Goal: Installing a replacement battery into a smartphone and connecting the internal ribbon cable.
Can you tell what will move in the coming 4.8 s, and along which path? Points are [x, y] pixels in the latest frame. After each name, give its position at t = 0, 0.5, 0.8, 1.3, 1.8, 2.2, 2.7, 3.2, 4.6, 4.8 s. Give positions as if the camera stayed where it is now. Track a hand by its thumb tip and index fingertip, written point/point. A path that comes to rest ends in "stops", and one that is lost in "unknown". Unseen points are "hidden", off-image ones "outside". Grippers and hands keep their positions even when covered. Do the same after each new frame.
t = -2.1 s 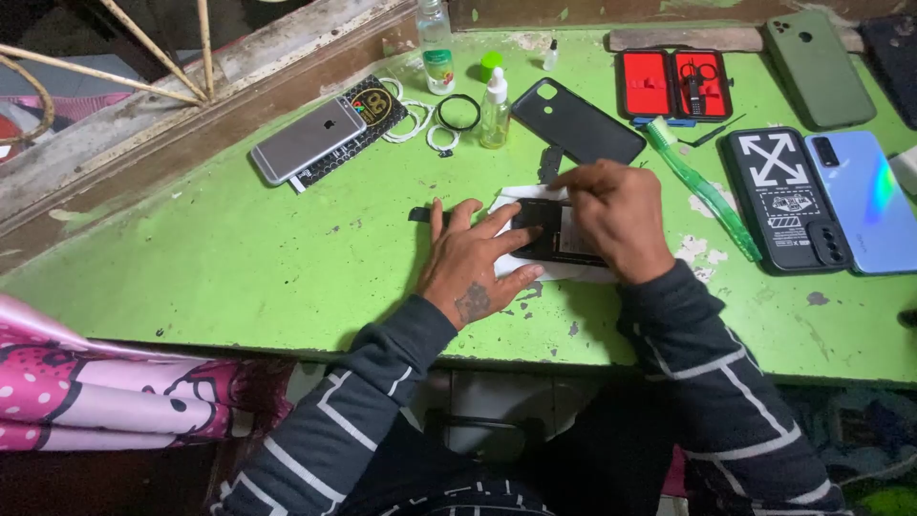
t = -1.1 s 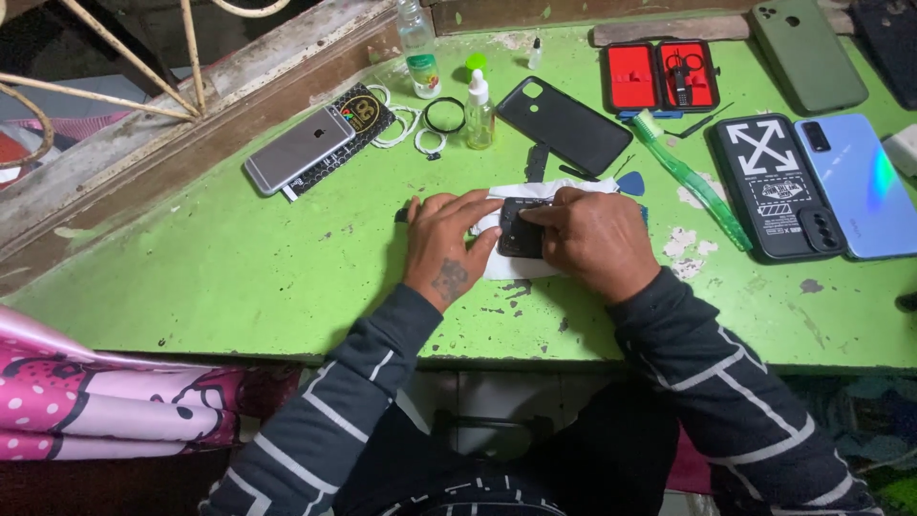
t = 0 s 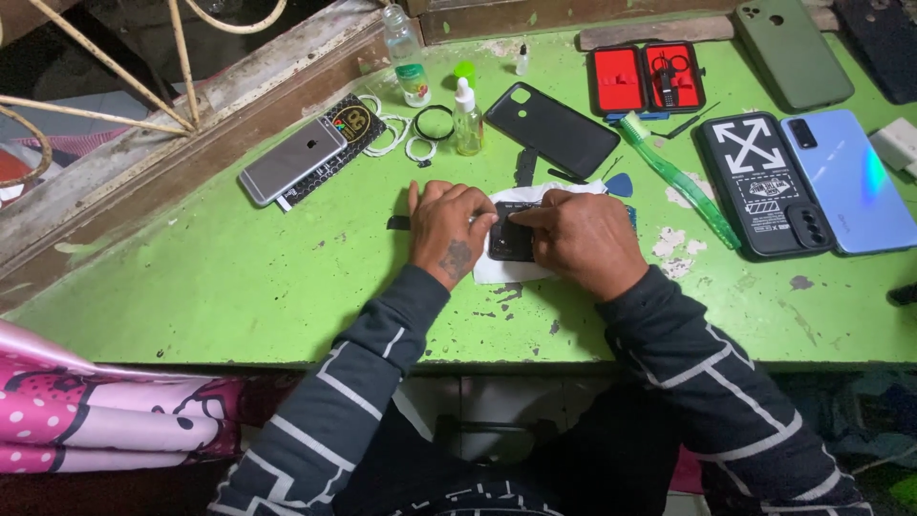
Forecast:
small precision screwdriver: hidden hidden hidden hidden hidden hidden hidden hidden [463, 159] [523, 134]
left hand: [491, 217]/[489, 214] [454, 213]/[462, 198] [484, 235]/[494, 217] [477, 238]/[481, 227] [480, 243]/[488, 226] [479, 246]/[482, 231] [467, 231]/[461, 230] [478, 225]/[478, 208] [448, 221]/[446, 212] [461, 214]/[463, 200]
right hand: [543, 224]/[515, 217] [546, 223]/[517, 214] [543, 223]/[514, 213] [542, 220]/[517, 213] [542, 219]/[516, 212] [541, 219]/[517, 213] [543, 220]/[517, 213] [546, 219]/[518, 207] [454, 148]/[447, 131] [524, 132]/[517, 119]

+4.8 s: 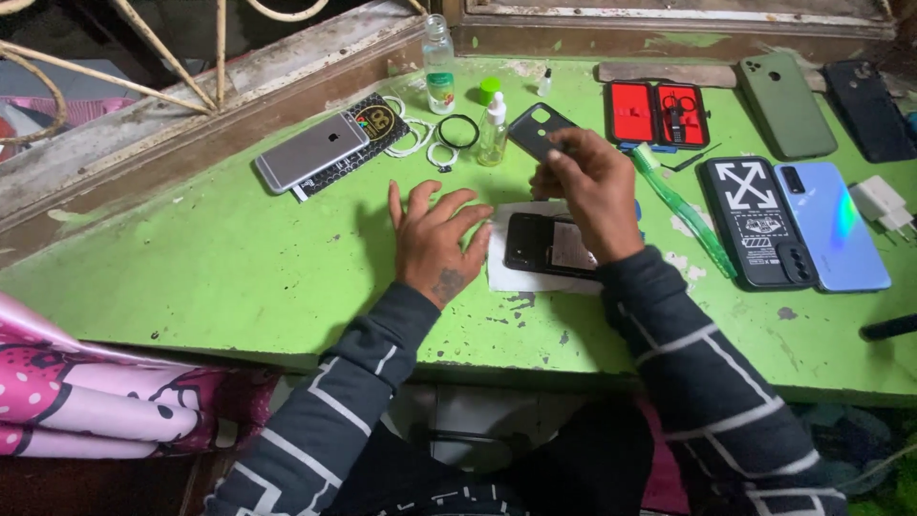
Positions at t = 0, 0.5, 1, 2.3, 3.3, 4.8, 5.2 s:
small precision screwdriver: [556, 155] [572, 184] [568, 189] [559, 199] [551, 200] [590, 172] [503, 185]
left hand: [485, 224]/[489, 211] [537, 251]/[533, 242] [535, 253]/[527, 247] [537, 256]/[531, 245] [535, 253]/[532, 244] [525, 244]/[524, 243] [464, 230]/[468, 216]
right hand: [558, 153]/[551, 140] [566, 188]/[564, 167] [564, 188]/[561, 168] [560, 196]/[547, 162] [553, 191]/[537, 168] [588, 175]/[598, 132] [498, 185]/[492, 149]

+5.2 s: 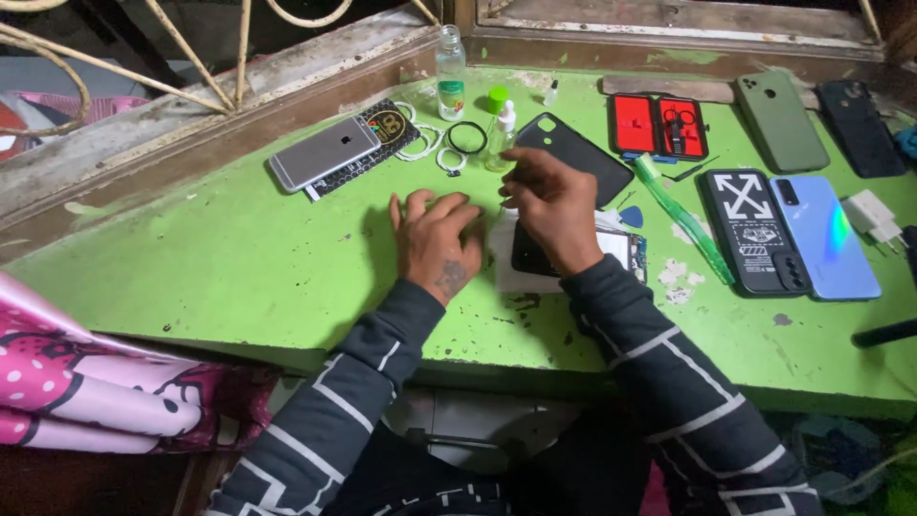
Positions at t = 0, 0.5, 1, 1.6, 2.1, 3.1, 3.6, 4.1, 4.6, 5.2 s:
small precision screwdriver: [513, 186] [485, 194] [554, 178] [537, 193] [535, 193] [531, 199] [529, 199] [530, 199] [531, 199] [541, 179]
left hand: [472, 230]/[477, 216] [479, 225]/[468, 228] [511, 254]/[510, 238] [514, 257]/[512, 239] [512, 256]/[513, 239] [511, 258]/[502, 249] [508, 260]/[497, 252] [507, 261]/[495, 251] [507, 259]/[494, 253] [516, 259]/[509, 241]
right hand: [509, 186]/[504, 151] [485, 192]/[475, 171] [555, 184]/[549, 151] [538, 193]/[530, 167] [538, 195]/[530, 167] [533, 190]/[524, 169] [534, 189]/[522, 166] [535, 192]/[520, 161] [532, 191]/[525, 165] [544, 176]/[544, 147]

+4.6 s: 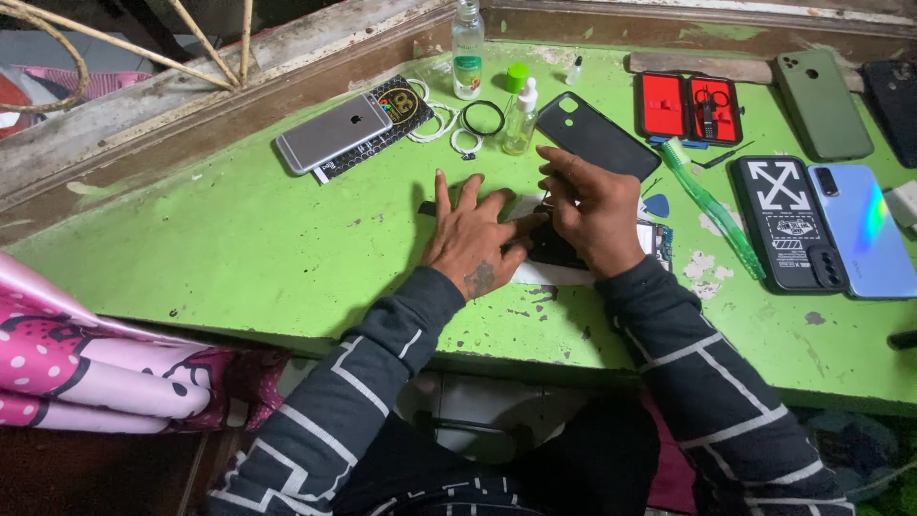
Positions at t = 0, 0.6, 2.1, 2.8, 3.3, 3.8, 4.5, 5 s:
small precision screwdriver: [550, 186] [562, 165] [597, 210] [610, 210] [620, 208] [603, 210] [593, 214] [594, 215]
left hand: [522, 249]/[508, 242] [532, 249]/[524, 229] [545, 254]/[561, 218] [556, 254]/[565, 235] [554, 254]/[564, 237] [552, 257]/[556, 218] [553, 255]/[558, 224] [562, 255]/[560, 225]
right hand: [551, 178]/[545, 149] [565, 161]/[566, 130] [592, 219]/[597, 191] [608, 212]/[616, 182] [613, 212]/[627, 181] [604, 212]/[614, 202] [595, 215]/[597, 202] [596, 215]/[596, 201]

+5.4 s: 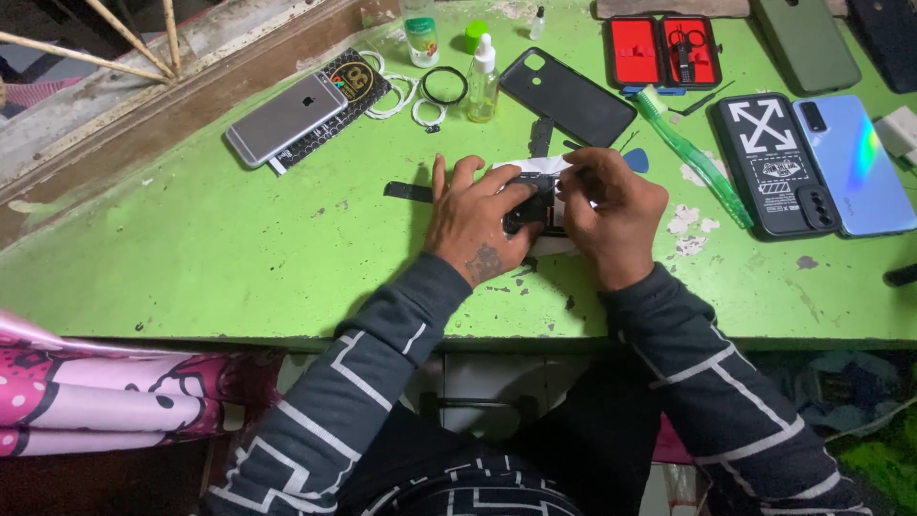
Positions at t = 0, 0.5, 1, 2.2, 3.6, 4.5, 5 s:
small precision screwdriver: [569, 173] [587, 171] [582, 175] [603, 166] [546, 179] [558, 165] [586, 160]
left hand: [535, 225]/[533, 193] [529, 226]/[535, 203] [530, 226]/[535, 207] [540, 239]/[540, 186] [551, 237]/[532, 190] [548, 230]/[531, 192] [545, 232]/[533, 196]
right hand: [572, 175]/[572, 158] [590, 168]/[590, 152] [591, 167]/[593, 148] [599, 167]/[604, 144] [562, 180]/[541, 147] [564, 175]/[561, 131] [586, 168]/[597, 119]

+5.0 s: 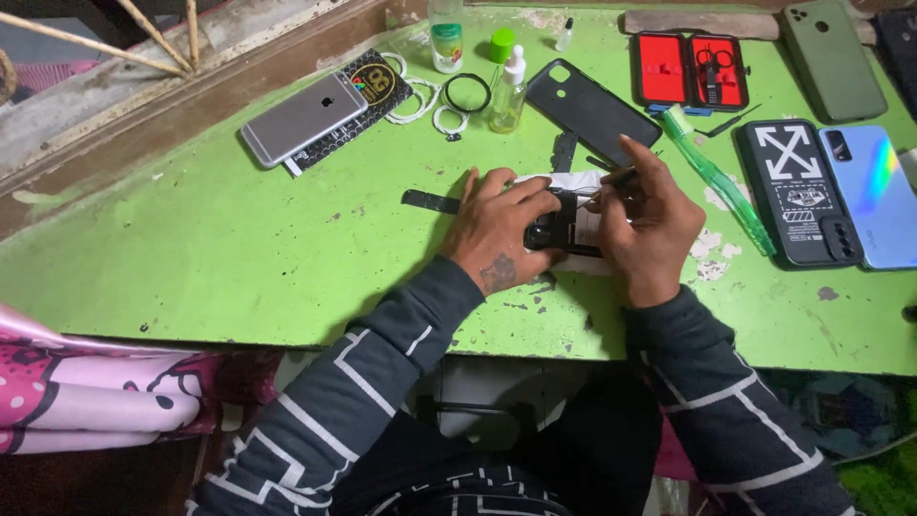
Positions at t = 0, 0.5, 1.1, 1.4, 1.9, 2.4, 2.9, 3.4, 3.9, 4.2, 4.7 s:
small precision screwdriver: [613, 179] [621, 182] [619, 184] [617, 185] [613, 187] [601, 192] [587, 196] [576, 190] [566, 185] [583, 182] [598, 192]
left hand: [565, 249]/[554, 212] [561, 252]/[559, 212] [559, 251]/[556, 207] [559, 248]/[561, 212] [557, 248]/[556, 222] [563, 251]/[555, 223] [570, 251]/[558, 222] [530, 242]/[543, 219] [569, 247]/[557, 215] [566, 248]/[554, 217] [556, 245]/[549, 208]
right hand: [612, 188]/[628, 140] [618, 194]/[638, 141] [616, 193]/[625, 151] [617, 193]/[625, 152] [610, 193]/[619, 156] [599, 203]/[605, 165] [587, 205]/[588, 169] [570, 204]/[536, 173] [571, 191]/[560, 147] [587, 193]/[585, 155] [595, 201]/[602, 178]

